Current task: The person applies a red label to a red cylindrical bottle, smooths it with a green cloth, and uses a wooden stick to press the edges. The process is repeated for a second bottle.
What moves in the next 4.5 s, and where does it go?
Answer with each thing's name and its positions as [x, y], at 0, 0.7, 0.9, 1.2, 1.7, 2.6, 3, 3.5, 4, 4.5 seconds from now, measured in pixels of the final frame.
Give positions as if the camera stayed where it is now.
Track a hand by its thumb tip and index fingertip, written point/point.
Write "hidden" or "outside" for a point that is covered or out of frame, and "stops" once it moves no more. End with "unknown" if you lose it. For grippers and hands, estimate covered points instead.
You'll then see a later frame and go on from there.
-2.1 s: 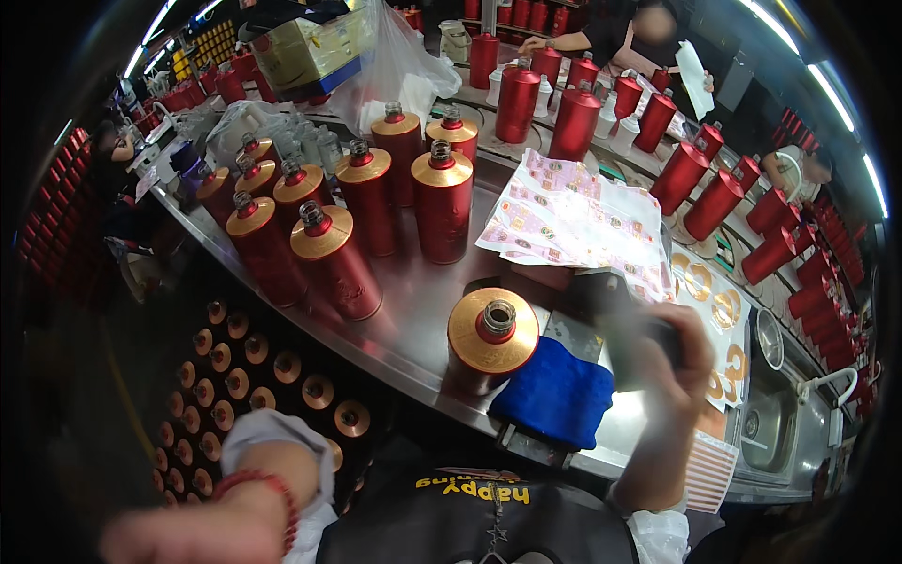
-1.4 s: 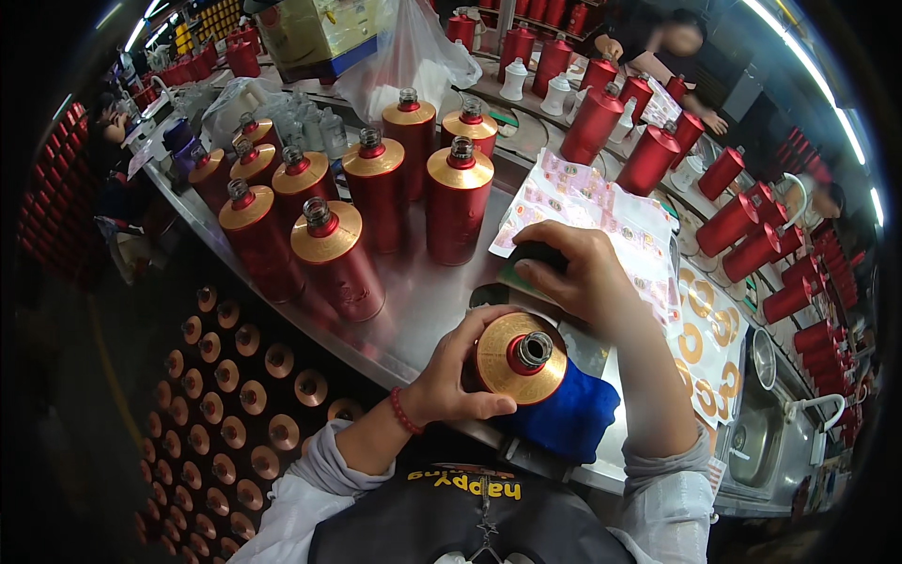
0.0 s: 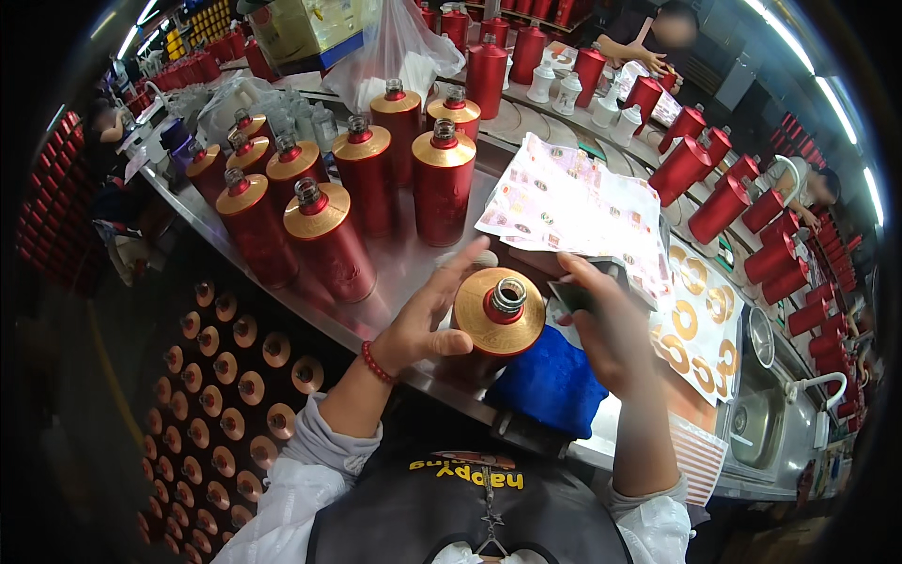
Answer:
red bottle with gold shoulder: [493, 321] [488, 327] [491, 327] [492, 325] [495, 328] [558, 349] [577, 350] stops
dark green scraper: [569, 299] hidden hidden hidden [544, 354] [596, 383] hidden hidden hidden hidden
left hand: [469, 347]/[483, 246] [498, 344]/[459, 268] [499, 343]/[460, 265] [499, 341]/[464, 268] [504, 358]/[464, 273] [586, 337]/[563, 260] [601, 303]/[574, 283] [563, 322]/[559, 295] [558, 330]/[553, 302] [545, 427]/[548, 331]
right hand: [570, 321]/[564, 276] [488, 370]/[522, 297] [488, 370]/[526, 304] [485, 369]/[529, 311] [537, 359]/[543, 336] [591, 395]/[607, 334] [602, 385]/[618, 337] [655, 246]/[645, 233] [662, 221]/[669, 224] [699, 262]/[712, 262]

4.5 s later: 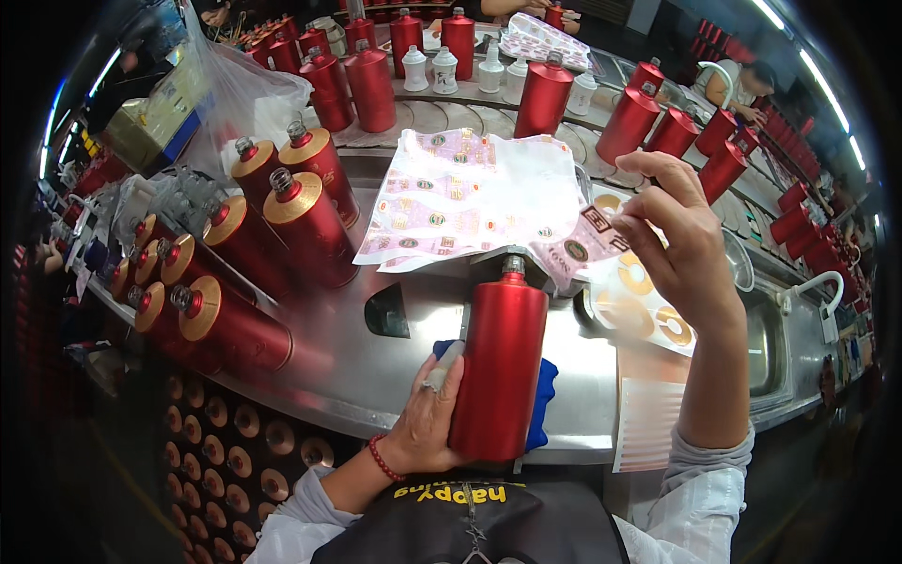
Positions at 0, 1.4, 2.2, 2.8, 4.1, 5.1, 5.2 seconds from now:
gold-lettered label decal: [585, 243] [505, 370] stops
left hand: [497, 451]/[461, 356] [478, 428]/[448, 345] [495, 363]/[490, 303] [499, 380]/[499, 320] [492, 424]/[506, 337] stops
right hand: [621, 225]/[638, 221] [532, 349]/[532, 308] [518, 350]/[520, 303] [519, 360]/[519, 311] [510, 401]/[519, 340] [508, 420]/[524, 334] [508, 422]/[524, 334]

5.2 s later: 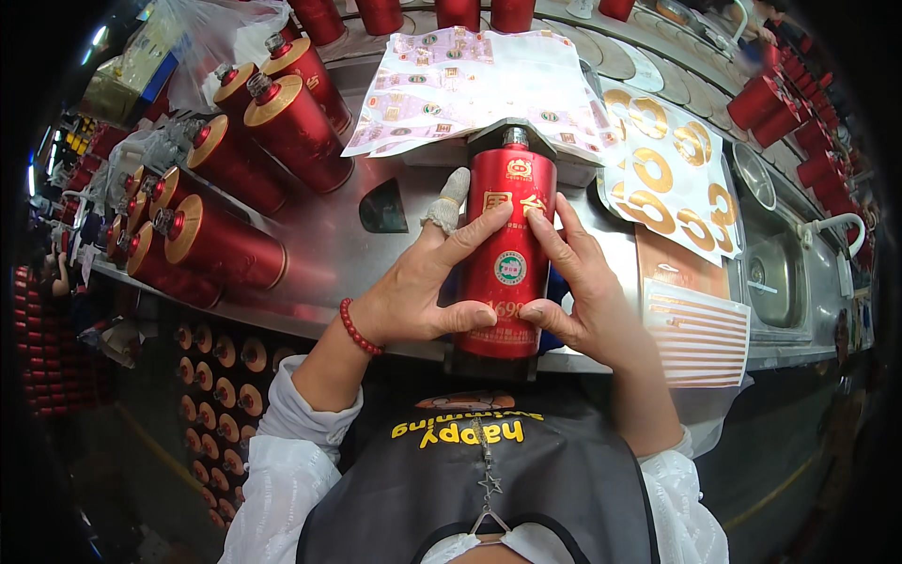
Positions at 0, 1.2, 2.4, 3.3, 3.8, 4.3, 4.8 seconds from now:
dark green scraper: hidden hidden hidden hidden [583, 233] [566, 228] [550, 225]
dark green scraper: [382, 209] [382, 209] [382, 209] [382, 209] [382, 209] [389, 212] [470, 222]
left hand: [497, 330]/[508, 209] [496, 327]/[508, 222] [497, 344]/[507, 222] [504, 341]/[518, 242] [503, 338]/[509, 234] [396, 227]/[369, 192] [479, 220]/[476, 193]
right hand: [517, 319]/[533, 215] [529, 295]/[530, 221] [520, 326]/[519, 246] [550, 278]/[533, 217] [556, 244]/[562, 199] [484, 315]/[496, 308] [555, 208]/[553, 182]

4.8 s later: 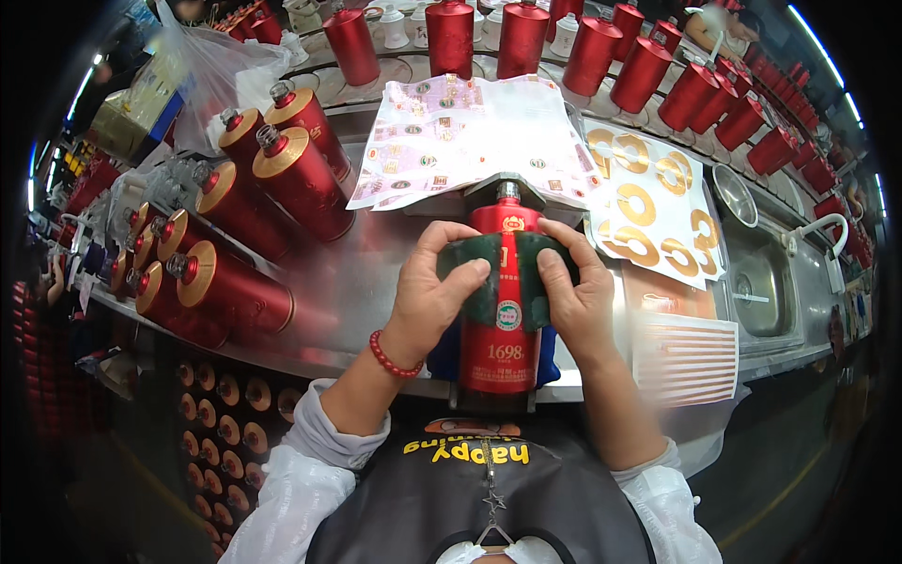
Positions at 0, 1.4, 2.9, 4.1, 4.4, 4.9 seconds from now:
dark green scraper: [541, 271] [564, 272] hidden hidden hidden [537, 380]
dark green scraper: [471, 274] [456, 260] [390, 320] [411, 321] stops
thin gold strip decal: hidden hidden [684, 364] [602, 401] [574, 411] [516, 429]
left hand: [478, 270]/[473, 245] [469, 254]/[467, 230] [387, 309]/[384, 290] [593, 418]/[590, 398] [564, 413]/[563, 402] [500, 437]/[494, 429]
right hand: [546, 256]/[542, 231] [556, 268]/[563, 243] [659, 383]/[657, 367] [611, 393]/[617, 390] [572, 395]/[576, 395] [518, 437]/[521, 414]

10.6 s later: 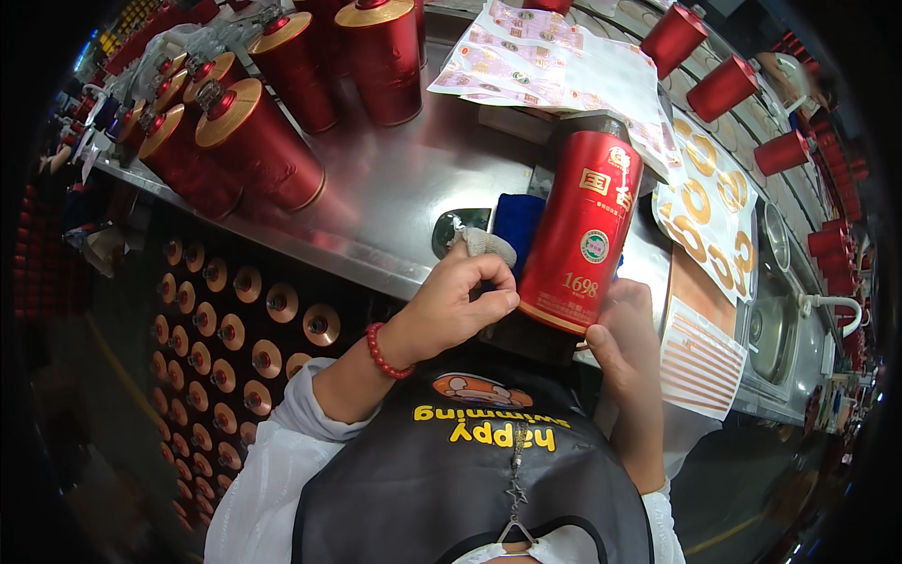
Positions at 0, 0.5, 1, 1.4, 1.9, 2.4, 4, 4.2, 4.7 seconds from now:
gold-lettered label decal: [598, 231] [598, 231] [598, 231] [598, 231] [588, 229] [577, 224] hidden hidden hidden
thin gold strip decal: [552, 317] [549, 315] [552, 314] [573, 327] [562, 322] [567, 323] [576, 324] [570, 325] [560, 320]
left hand: [513, 298]/[503, 299] [493, 289]/[495, 281] [493, 330]/[512, 289] [522, 340]/[562, 344] [519, 323]/[547, 313] [536, 318]/[564, 316] [517, 328]/[539, 339] [516, 327]/[535, 340] [508, 327]/[527, 340]
right hand: [585, 330]/[598, 337] [587, 329]/[599, 337] [588, 327]/[599, 332] [604, 317]/[586, 331] [587, 333]/[594, 336] [593, 336]/[599, 338] [606, 337]/[608, 344] [604, 337]/[605, 344] [594, 331]/[596, 338]

